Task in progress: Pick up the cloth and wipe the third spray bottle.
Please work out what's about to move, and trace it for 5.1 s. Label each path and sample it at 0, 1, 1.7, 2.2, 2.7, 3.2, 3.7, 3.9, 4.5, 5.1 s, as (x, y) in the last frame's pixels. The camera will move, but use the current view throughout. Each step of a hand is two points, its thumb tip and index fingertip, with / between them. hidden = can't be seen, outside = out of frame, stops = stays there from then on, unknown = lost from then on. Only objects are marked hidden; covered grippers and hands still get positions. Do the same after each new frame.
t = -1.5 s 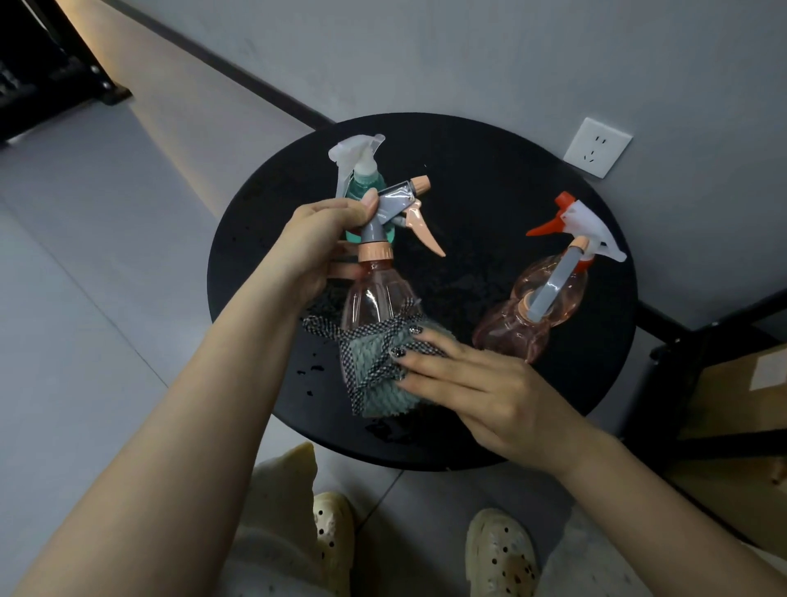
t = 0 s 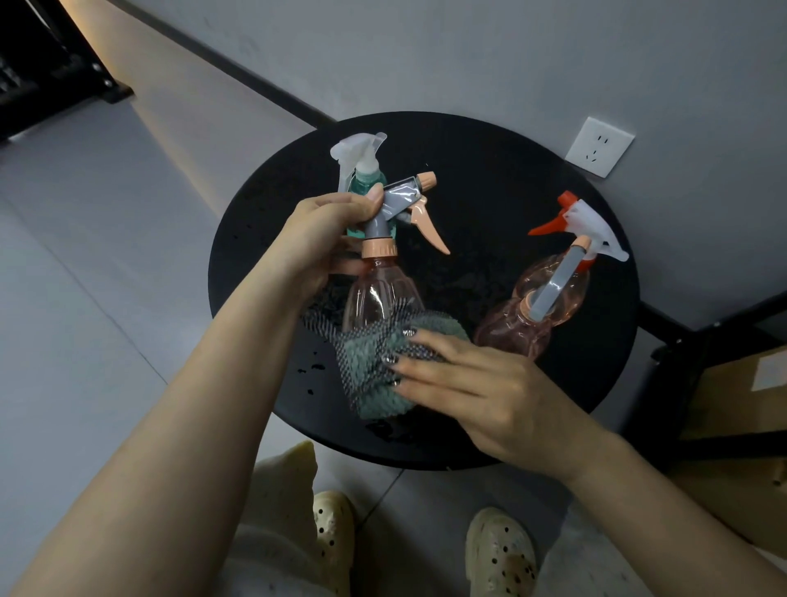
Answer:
pink spray bottle with grey and peach trigger: (382, 295) (408, 310) (404, 285) (391, 266) (407, 340) (393, 288) (393, 272) (389, 286) (392, 268) (397, 335)
green mesh cleaning cloth: (382, 363) (455, 393) (457, 289) (387, 324) (396, 293) (384, 358) (387, 321) (383, 357) (384, 327) (387, 287)
left hand: (389, 192)/(392, 217) (408, 196)/(420, 217) (399, 221)/(403, 228) (393, 223)/(406, 238) (405, 252)/(423, 256) (389, 230)/(406, 242) (391, 243)/(408, 252) (382, 228)/(394, 241) (401, 229)/(404, 248) (411, 233)/(416, 249)
right hand: (437, 381)/(399, 371) (425, 362)/(414, 306) (422, 318)/(450, 260) (432, 356)/(395, 330) (444, 314)/(407, 277) (433, 378)/(396, 363) (433, 350)/(400, 321) (436, 382)/(398, 369) (432, 359)/(400, 333) (429, 312)/(403, 275)

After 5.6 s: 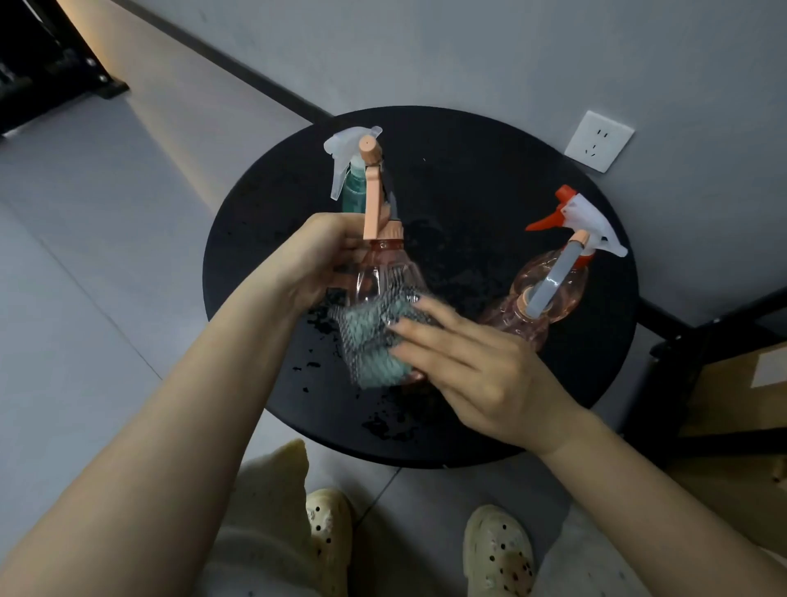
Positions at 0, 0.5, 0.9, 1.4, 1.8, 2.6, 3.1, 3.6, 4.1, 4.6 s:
pink spray bottle with grey and peach trigger: (387, 271) (387, 256) (413, 276) (438, 269) (411, 286) (407, 321) (401, 264) (404, 354) (416, 331) (382, 269)
green mesh cleaning cloth: (379, 338) (388, 312) (452, 385) (481, 267) (441, 246) (408, 267) (385, 347) (397, 299) (416, 282) (422, 274)
left hand: (390, 222)/(399, 235) (378, 201)/(389, 233) (391, 191)/(419, 209) (433, 228)/(434, 235) (417, 230)/(426, 244) (409, 237)/(422, 252) (413, 230)/(414, 244) (409, 250)/(413, 253) (417, 250)/(425, 253) (400, 213)/(404, 227)
right hand: (427, 354)/(396, 334) (427, 351)/(406, 308) (422, 356)/(417, 282) (404, 337)/(471, 267) (459, 290)/(455, 233) (464, 293)/(429, 242) (448, 358)/(397, 348) (459, 315)/(411, 286) (462, 292)/(427, 263) (447, 327)/(438, 263)

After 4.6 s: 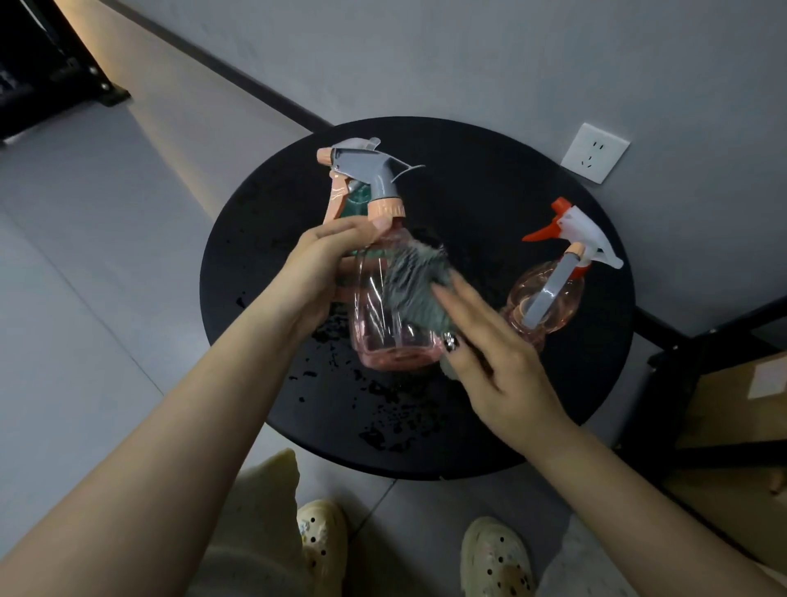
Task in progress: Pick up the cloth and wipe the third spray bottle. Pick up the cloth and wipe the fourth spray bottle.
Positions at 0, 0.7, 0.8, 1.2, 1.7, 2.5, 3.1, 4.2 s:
pink spray bottle with grey and peach trigger: (379, 281) (392, 281) (377, 278) (372, 290) (477, 262) (490, 274) (469, 262) (469, 262)
green spray bottle with white trigger: (358, 199) (358, 199) (358, 199) (358, 199) (358, 199) (358, 199) (358, 199) (334, 227)
green mesh cleaning cloth: (418, 286) (417, 376) (416, 373) (423, 381) (451, 391) (454, 364) (419, 310) (401, 166)
left hand: (397, 225)/(401, 238) (395, 246)/(401, 226) (377, 241)/(383, 222) (382, 256)/(382, 233) (497, 239)/(486, 220) (498, 265)/(489, 232) (364, 164)/(347, 117) (314, 127)/(318, 137)
right hand: (443, 339)/(435, 275) (432, 297)/(388, 324) (418, 306)/(387, 323) (422, 346)/(405, 354) (452, 358)/(433, 364) (457, 329)/(441, 331) (423, 282)/(414, 284) (407, 183)/(402, 141)

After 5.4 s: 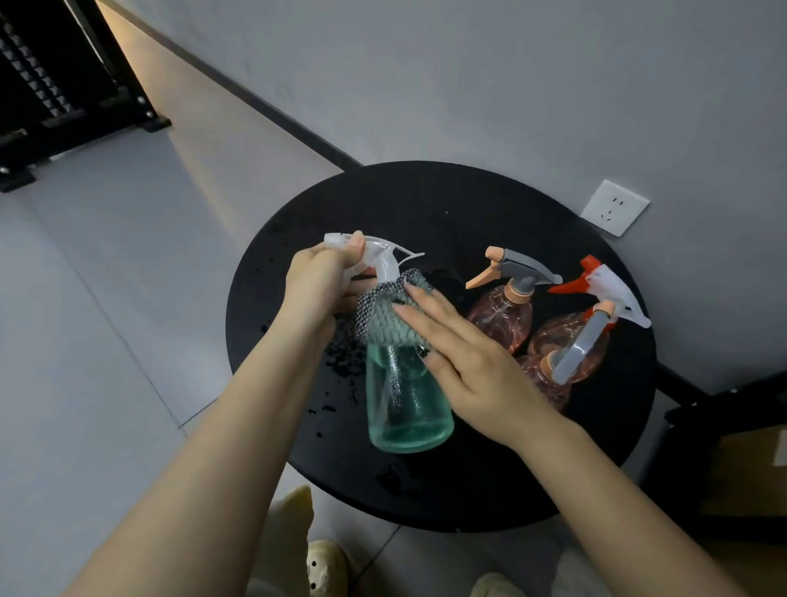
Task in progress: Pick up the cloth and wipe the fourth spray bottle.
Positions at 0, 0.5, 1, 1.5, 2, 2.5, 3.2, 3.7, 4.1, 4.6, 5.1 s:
green spray bottle with white trigger: (401, 366) (387, 338) (400, 397) (391, 325) (401, 406) (404, 403) (396, 344) (409, 351) (413, 360) (438, 331) (406, 303)
green mesh cleaning cloth: (391, 311) (391, 417) (379, 339) (387, 389) (386, 353) (393, 347) (438, 340) (452, 345) (458, 400) (469, 367) (457, 329)
left hand: (361, 235)/(373, 250) (344, 229)/(354, 244) (372, 231)/(380, 254) (361, 223)/(368, 245) (375, 234)/(382, 256) (383, 235)/(391, 261) (356, 219)/(366, 239) (386, 221)/(395, 246) (411, 216)/(423, 251) (470, 279)/(437, 272) (398, 238)/(400, 256)
right hand: (424, 350)/(394, 296) (430, 449)/(396, 430) (416, 370)/(386, 332) (423, 412)/(391, 385) (420, 388)/(392, 351) (437, 380)/(403, 337) (438, 366)/(434, 331) (431, 364)/(432, 322) (430, 418)/(404, 362) (416, 382)/(436, 332) (458, 344)/(467, 301)

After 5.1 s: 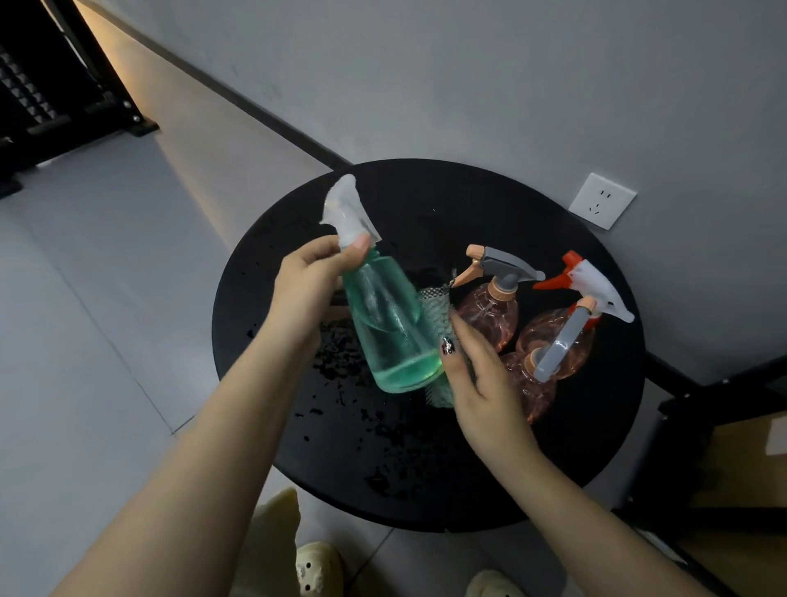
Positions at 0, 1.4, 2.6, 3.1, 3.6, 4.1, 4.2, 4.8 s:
green spray bottle with white trigger: (385, 305) (389, 391) (379, 334) (391, 385) (382, 328) (379, 324) (376, 331) (388, 399)
green mesh cleaning cloth: (437, 330) (388, 340) (372, 425) (385, 327) (367, 408) (371, 398) (372, 426) (374, 342)
left hand: (373, 240)/(376, 257) (400, 290)/(418, 316) (384, 274)/(403, 296) (394, 302)/(422, 309) (389, 277)/(404, 302) (378, 268)/(397, 293) (373, 260)/(392, 285) (383, 278)/(405, 297)
right hand: (438, 345)/(446, 301) (424, 364)/(397, 314) (423, 441)/(376, 424) (439, 347)/(403, 296) (402, 428)/(375, 393) (405, 422)/(375, 393) (413, 440)/(376, 422) (426, 370)/(384, 326)

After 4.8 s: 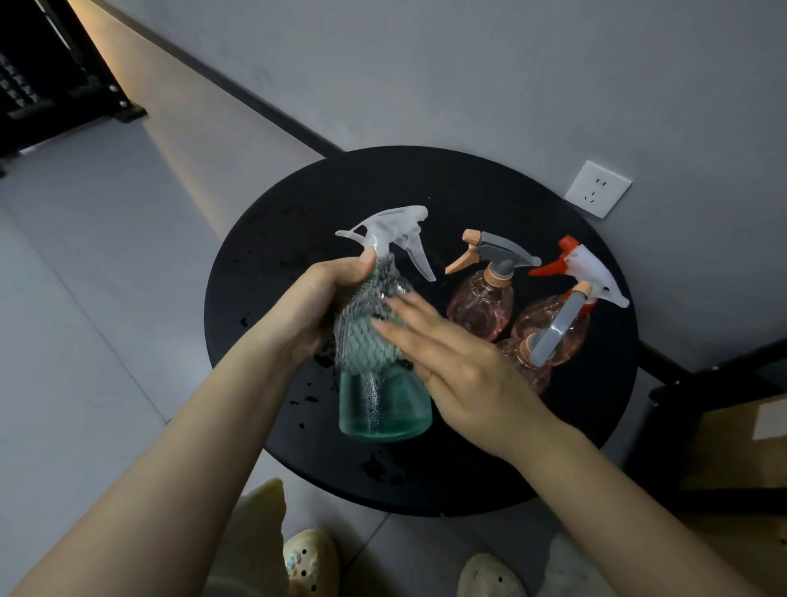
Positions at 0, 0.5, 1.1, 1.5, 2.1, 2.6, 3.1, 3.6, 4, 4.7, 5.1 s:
green spray bottle with white trigger: (384, 384) (388, 367) (405, 321) (412, 297) (386, 265) (390, 296) (407, 306) (417, 326) (420, 333) (421, 338) (420, 339)
green mesh cleaning cloth: (369, 326) (387, 315) (451, 331) (462, 309) (401, 336) (440, 299) (444, 401) (438, 395) (440, 398) (364, 404) (370, 410)
left hand: (379, 262)/(401, 281) (389, 253)/(403, 280) (393, 240)/(408, 263) (440, 302)/(406, 287) (390, 287)/(399, 280) (378, 298)/(390, 280) (416, 315)/(399, 288) (429, 341)/(403, 301) (437, 352)/(409, 309) (413, 347)/(399, 307) (380, 359)/(367, 298)
right hand: (422, 355)/(380, 310) (417, 352)/(402, 290) (408, 398)/(408, 324) (393, 372)/(433, 298) (449, 366)/(418, 315) (440, 326)/(429, 288) (450, 365)/(431, 358) (447, 367)/(432, 355) (450, 376)/(438, 359) (363, 401)/(363, 356) (425, 379)/(445, 334)

